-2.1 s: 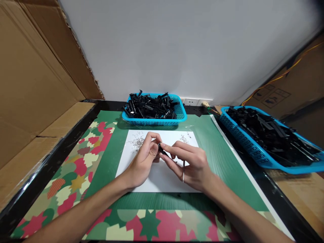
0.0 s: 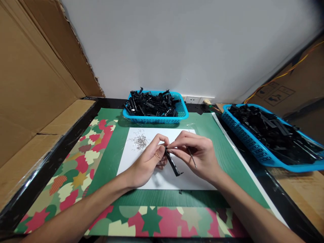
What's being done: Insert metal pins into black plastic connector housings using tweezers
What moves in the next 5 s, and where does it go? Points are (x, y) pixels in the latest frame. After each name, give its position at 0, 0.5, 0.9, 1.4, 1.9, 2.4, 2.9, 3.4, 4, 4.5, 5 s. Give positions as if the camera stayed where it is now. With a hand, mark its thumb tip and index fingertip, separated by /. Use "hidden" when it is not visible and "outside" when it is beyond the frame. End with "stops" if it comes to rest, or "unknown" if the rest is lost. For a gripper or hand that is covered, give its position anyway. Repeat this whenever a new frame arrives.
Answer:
black plastic connector housing: (171, 162) (173, 160) (172, 149) (165, 145) (164, 146) (163, 144) (163, 145) (163, 147) (166, 147) (170, 149) (171, 145)
thin metal tweezers: (192, 157) (194, 155) (196, 152) (190, 164) (186, 172) (184, 170) (185, 172) (184, 175) (186, 173) (186, 177) (189, 173)
left hand: (166, 145)/(168, 149) (166, 145)/(167, 148) (164, 142)/(164, 143) (164, 143)/(164, 142) (165, 145)/(165, 144) (162, 143)/(162, 143) (162, 144)/(162, 143) (162, 145)/(163, 147) (162, 146)/(163, 146) (160, 151)/(163, 148) (163, 152)/(165, 144)
right hand: (170, 149)/(168, 149) (170, 151)/(168, 148) (173, 145)/(172, 140) (173, 148)/(168, 145) (177, 151)/(169, 150) (173, 150)/(167, 147) (177, 151)/(167, 149) (174, 154)/(167, 156) (178, 152)/(168, 152) (174, 156)/(171, 160) (179, 152)/(171, 152)

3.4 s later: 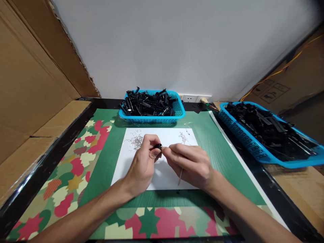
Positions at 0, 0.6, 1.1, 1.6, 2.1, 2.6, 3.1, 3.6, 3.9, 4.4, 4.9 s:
black plastic connector housing: (159, 147) (162, 148) (167, 149) (168, 145) (166, 142) (165, 146) (163, 149) stops
thin metal tweezers: (181, 175) (182, 173) (182, 177) (185, 173) (185, 148) (175, 137) (168, 139) (168, 138) (168, 140) (167, 138) (167, 137)
left hand: (158, 146)/(160, 147) (158, 146)/(160, 147) (157, 152)/(160, 148) (159, 152)/(161, 144) (158, 150)/(163, 144) (159, 151)/(163, 149) stops
right hand: (170, 154)/(163, 157) (174, 152)/(164, 152) (171, 156)/(167, 160) (176, 152)/(167, 152) (176, 146)/(169, 141) (177, 136)/(173, 139) (167, 137)/(167, 132) (167, 140)/(168, 140) (168, 142)/(168, 141) (164, 142)/(165, 143) (165, 143)/(165, 148)

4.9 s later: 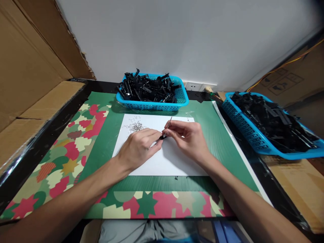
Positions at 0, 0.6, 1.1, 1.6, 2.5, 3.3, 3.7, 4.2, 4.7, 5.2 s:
black plastic connector housing: (161, 137) (161, 135) (170, 126) (169, 126) (281, 104) hidden hidden hidden hidden hidden
black plastic connector housing: hidden hidden hidden hidden hidden (131, 83) (150, 111) (136, 106) (142, 106) (145, 109)
thin metal tweezers: (169, 124) (169, 129) (186, 115) hidden hidden hidden hidden (150, 139) (157, 136) (156, 138)
left hand: (160, 140)/(164, 138) (160, 140)/(164, 139) (158, 132)/(162, 126) (161, 133)/(163, 127) (129, 109)/(132, 104) (127, 102)/(128, 96) (142, 108)/(148, 109) (136, 107)/(138, 107) (138, 107)/(146, 113) (150, 115)/(148, 109)
right hand: (166, 130)/(166, 135) (167, 133)/(164, 138) (187, 115)/(180, 114) (180, 125)/(176, 123) (272, 96)/(267, 95) (132, 75)/(134, 79) (161, 116)/(161, 113) (148, 145)/(148, 141) (157, 137)/(154, 138) (156, 141)/(152, 141)

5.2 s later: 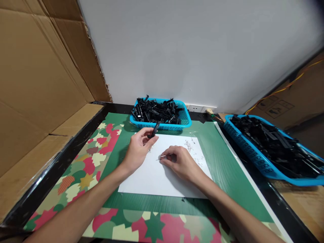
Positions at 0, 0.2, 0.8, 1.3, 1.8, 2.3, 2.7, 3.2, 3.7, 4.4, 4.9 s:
black plastic connector housing: (154, 130) (153, 130) (157, 132) (156, 136) (164, 136) (167, 151) (169, 153) (169, 153) (171, 152) stops
thin metal tweezers: (163, 157) (165, 155) (166, 153) (175, 140) (179, 139) (182, 144) (181, 144) (181, 143) (178, 149) (184, 142) (180, 141)
left hand: (159, 136)/(156, 130) (157, 134)/(155, 130) (157, 134)/(157, 129) (155, 133)/(155, 127) (161, 135)/(163, 135) (171, 152)/(171, 154) (173, 155)/(174, 155) (172, 154)/(174, 157) (170, 151)/(162, 163) stops
right hand: (162, 160)/(159, 159) (163, 156)/(160, 158) (164, 154)/(162, 155) (173, 141)/(171, 143) (174, 142)/(174, 137) (179, 148)/(176, 143) (178, 150)/(177, 145) (179, 150)/(178, 146) (179, 150)/(181, 151) (182, 139)/(182, 140) (178, 139)/(181, 141)

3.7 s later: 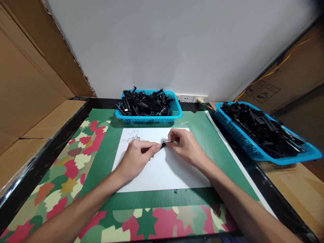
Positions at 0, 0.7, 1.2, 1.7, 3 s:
black plastic connector housing: (161, 145) (161, 145) (162, 145) (162, 146) (153, 135)
thin metal tweezers: (170, 141) (175, 134) (170, 134) (171, 136) (182, 136)
left hand: (160, 145)/(152, 158) (160, 144)/(153, 157) (161, 145)/(152, 158) (160, 145)/(152, 159) (152, 133)/(152, 130)
right hand: (171, 143)/(172, 143) (173, 131)/(172, 132) (168, 131)/(171, 134) (168, 135)/(172, 136) (183, 142)/(183, 145)

